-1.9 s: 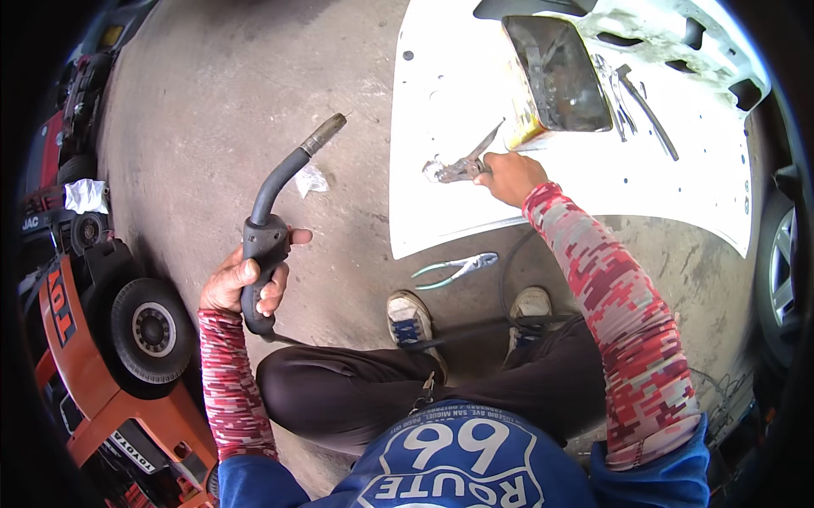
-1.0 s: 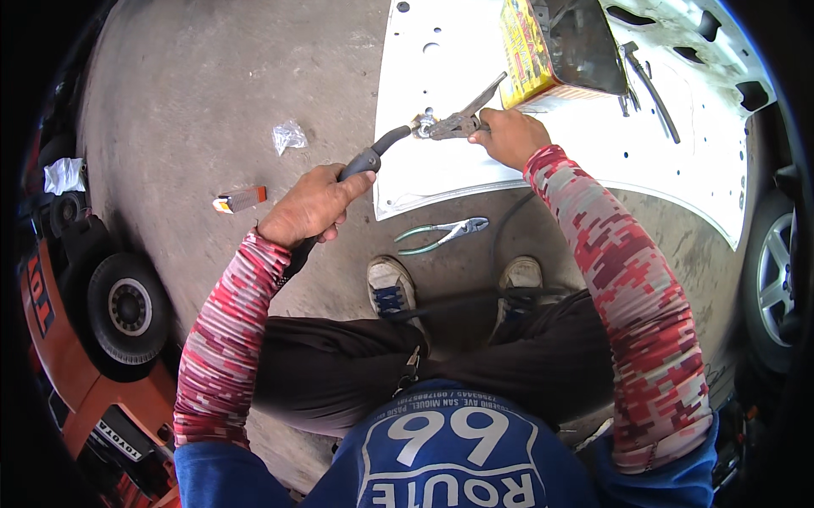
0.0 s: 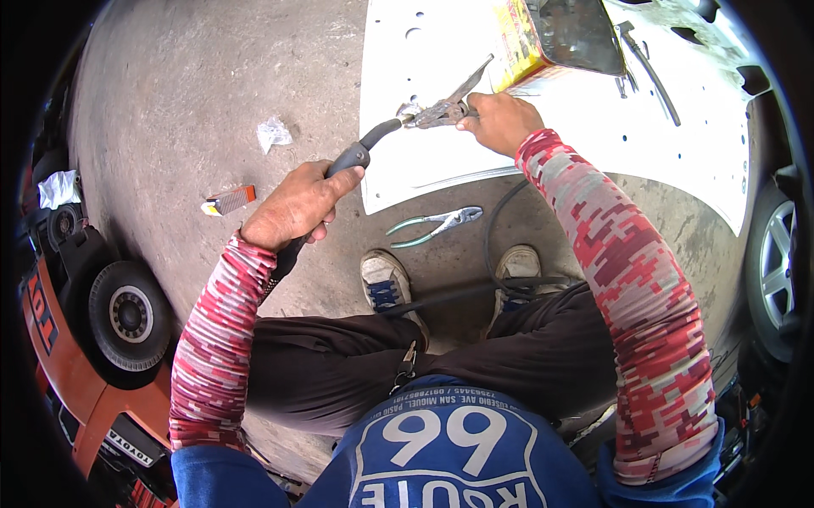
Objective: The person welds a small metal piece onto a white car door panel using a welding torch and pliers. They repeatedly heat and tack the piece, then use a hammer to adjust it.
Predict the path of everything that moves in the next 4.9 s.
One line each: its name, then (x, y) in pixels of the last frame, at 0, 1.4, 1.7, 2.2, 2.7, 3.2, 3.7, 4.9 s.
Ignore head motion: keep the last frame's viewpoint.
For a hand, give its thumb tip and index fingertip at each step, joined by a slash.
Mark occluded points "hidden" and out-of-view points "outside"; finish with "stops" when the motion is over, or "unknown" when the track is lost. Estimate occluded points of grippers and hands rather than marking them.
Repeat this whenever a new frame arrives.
MIG welding torch: (352, 157) hidden (354, 160) (353, 161) (327, 168) (341, 165) (343, 163) (218, 159)

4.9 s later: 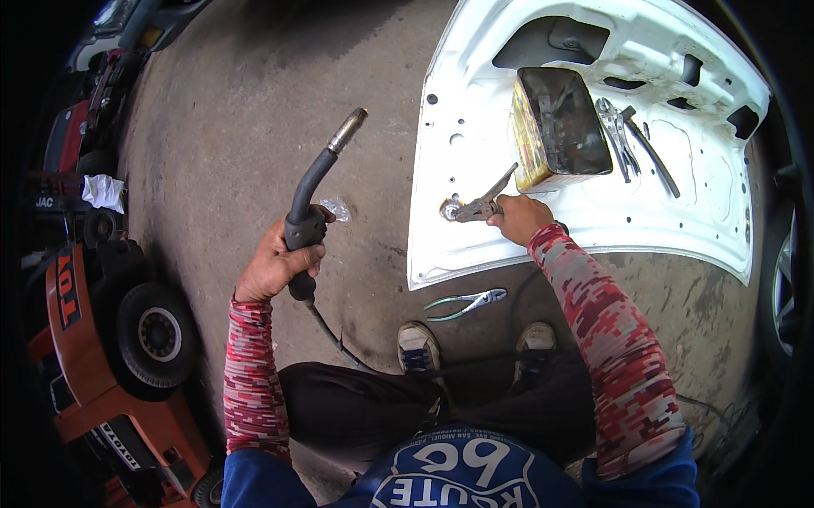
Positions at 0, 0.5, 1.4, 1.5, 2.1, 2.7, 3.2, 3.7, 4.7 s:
MIG welding torch: (305, 225) (206, 207) (340, 232) (358, 240) (340, 240) (334, 241) (333, 241) (383, 256) (402, 258)
rusty plier-style ground clamp: (481, 207) (481, 208) (465, 196) (467, 202) (481, 207) stops
left hand: (321, 255)/(325, 224) (230, 210)/(220, 181) (360, 247)/(356, 217) (377, 259)/(373, 230) (368, 258)/(360, 234) (366, 259)/(358, 234) (364, 261)/(355, 234) (403, 273)/(375, 265) (412, 273)/(386, 266)
right hand: (490, 220)/(504, 214) (490, 220)/(503, 212) (475, 219)/(485, 207) (475, 220)/(487, 212) (491, 220)/(502, 214) stops

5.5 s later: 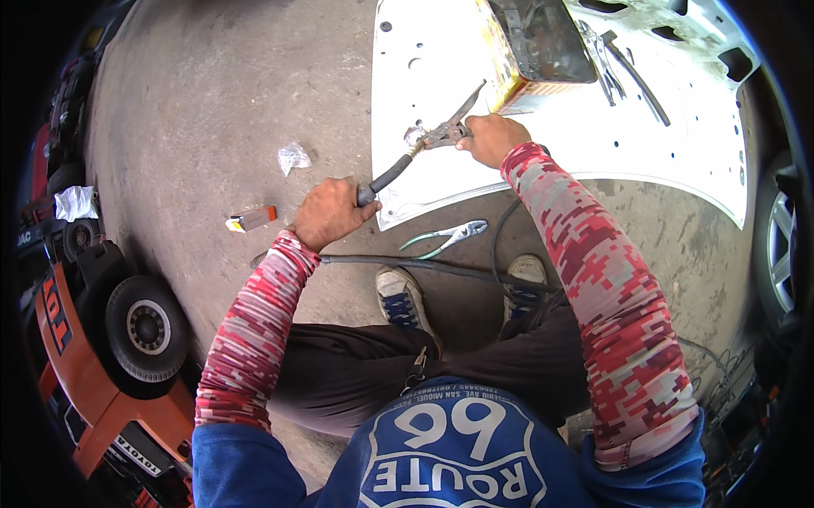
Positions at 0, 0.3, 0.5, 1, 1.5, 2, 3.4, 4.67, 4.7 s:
MIG welding torch: (365, 194) (364, 193) (362, 191) (306, 170) (341, 178) (348, 179) (353, 176) (349, 182) (350, 182)
left hand: (375, 208)/(349, 205) (374, 206)/(348, 205) (380, 201)/(350, 199) (331, 182)/(315, 184) (346, 197)/(339, 196) (351, 199)/(341, 200) stops

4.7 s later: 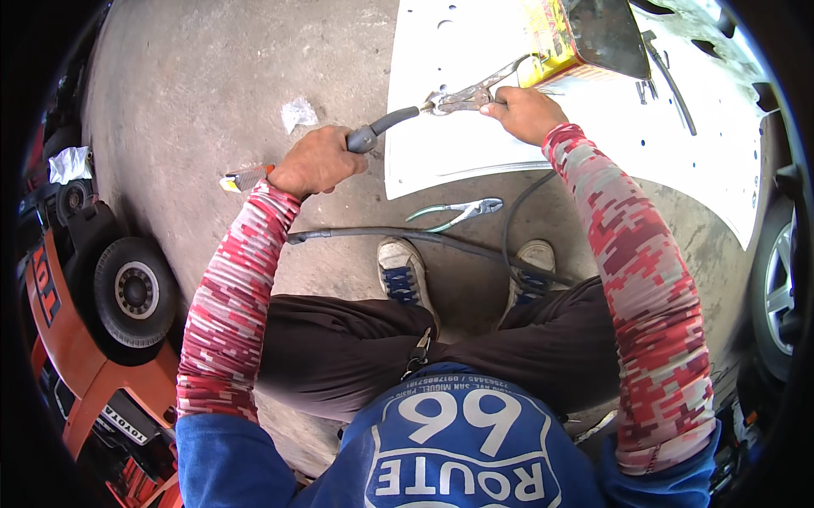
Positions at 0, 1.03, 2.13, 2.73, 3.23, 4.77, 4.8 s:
MIG welding torch: (361, 140) (260, 155) (210, 167) (294, 144) (337, 140) (385, 171) (385, 171)
rusty plier-style ground clamp: (471, 97) (459, 88) (444, 63) stops
left hand: (361, 161)/(349, 162) (288, 173)/(283, 156) (237, 177)/(234, 162) (334, 167)/(295, 147) (354, 149)/(325, 142) (396, 171)/(382, 188) (396, 170)/(382, 187)
right hand: (484, 106)/(502, 107) (478, 113)/(486, 91) (474, 81)/(478, 78) (487, 101)/(491, 77) (350, 182)/(363, 189) (389, 167)/(391, 181) (389, 166)/(392, 180)

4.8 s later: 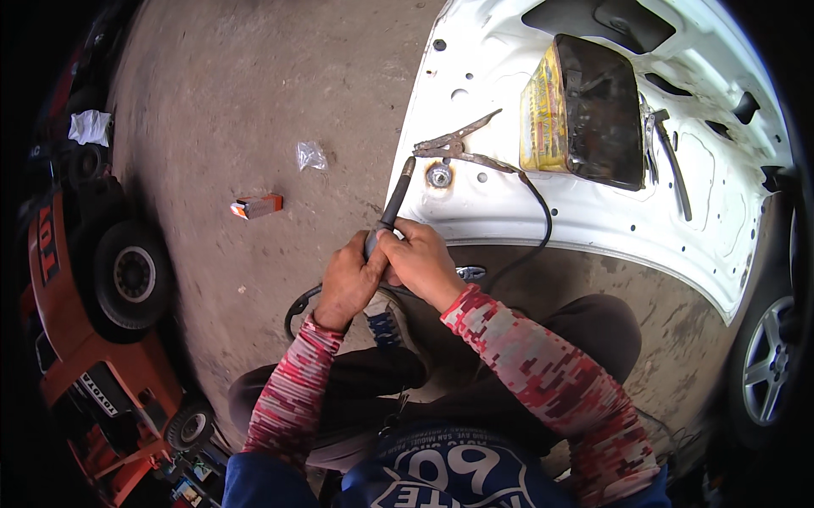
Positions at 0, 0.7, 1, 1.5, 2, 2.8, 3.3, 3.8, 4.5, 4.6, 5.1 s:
MIG welding torch: (379, 235) (380, 229) (380, 229) (378, 229) (377, 230) (379, 227) (361, 219) (270, 215) (295, 221) (297, 223) (318, 217)
rusty plier-style ground clamp: (452, 145) (452, 145) (452, 145) (452, 145) (452, 145) (452, 145) (452, 145) (454, 138) (477, 150) (483, 150) (490, 163)
left hand: (388, 238)/(375, 247) (390, 232)/(374, 240) (390, 235)/(373, 238) (391, 239)/(375, 237) (391, 238)/(371, 242) (393, 236)/(373, 240) (376, 225)/(353, 225) (287, 221)/(275, 221) (310, 235)/(294, 235) (311, 235)/(294, 237) (331, 227)/(311, 233)
right hand: (382, 234)/(384, 243) (382, 227)/(385, 236) (380, 227)/(384, 235) (380, 228)/(383, 236) (378, 227)/(383, 237) (379, 225)/(383, 235) (386, 210)/(398, 207) (478, 167)/(495, 160) (498, 174)/(519, 168) (507, 171)/(527, 166) (515, 185)/(528, 174)

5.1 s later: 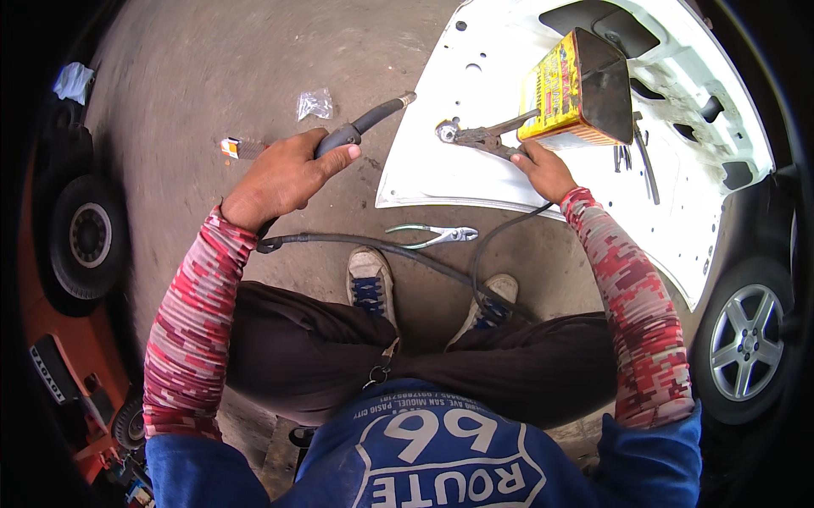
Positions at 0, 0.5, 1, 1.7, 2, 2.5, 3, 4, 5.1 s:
MIG welding torch: (341, 140) (346, 142) (381, 142) (389, 145) (393, 144) (394, 143) (394, 144) (396, 143) (387, 138)
left hand: (362, 145)/(322, 164) (365, 153)/(329, 162) (396, 146)/(359, 171) (402, 146)/(366, 178) (406, 145)/(367, 177) (409, 146)/(369, 178) (409, 146)/(368, 178) (410, 149)/(371, 177) (403, 144)/(362, 172)

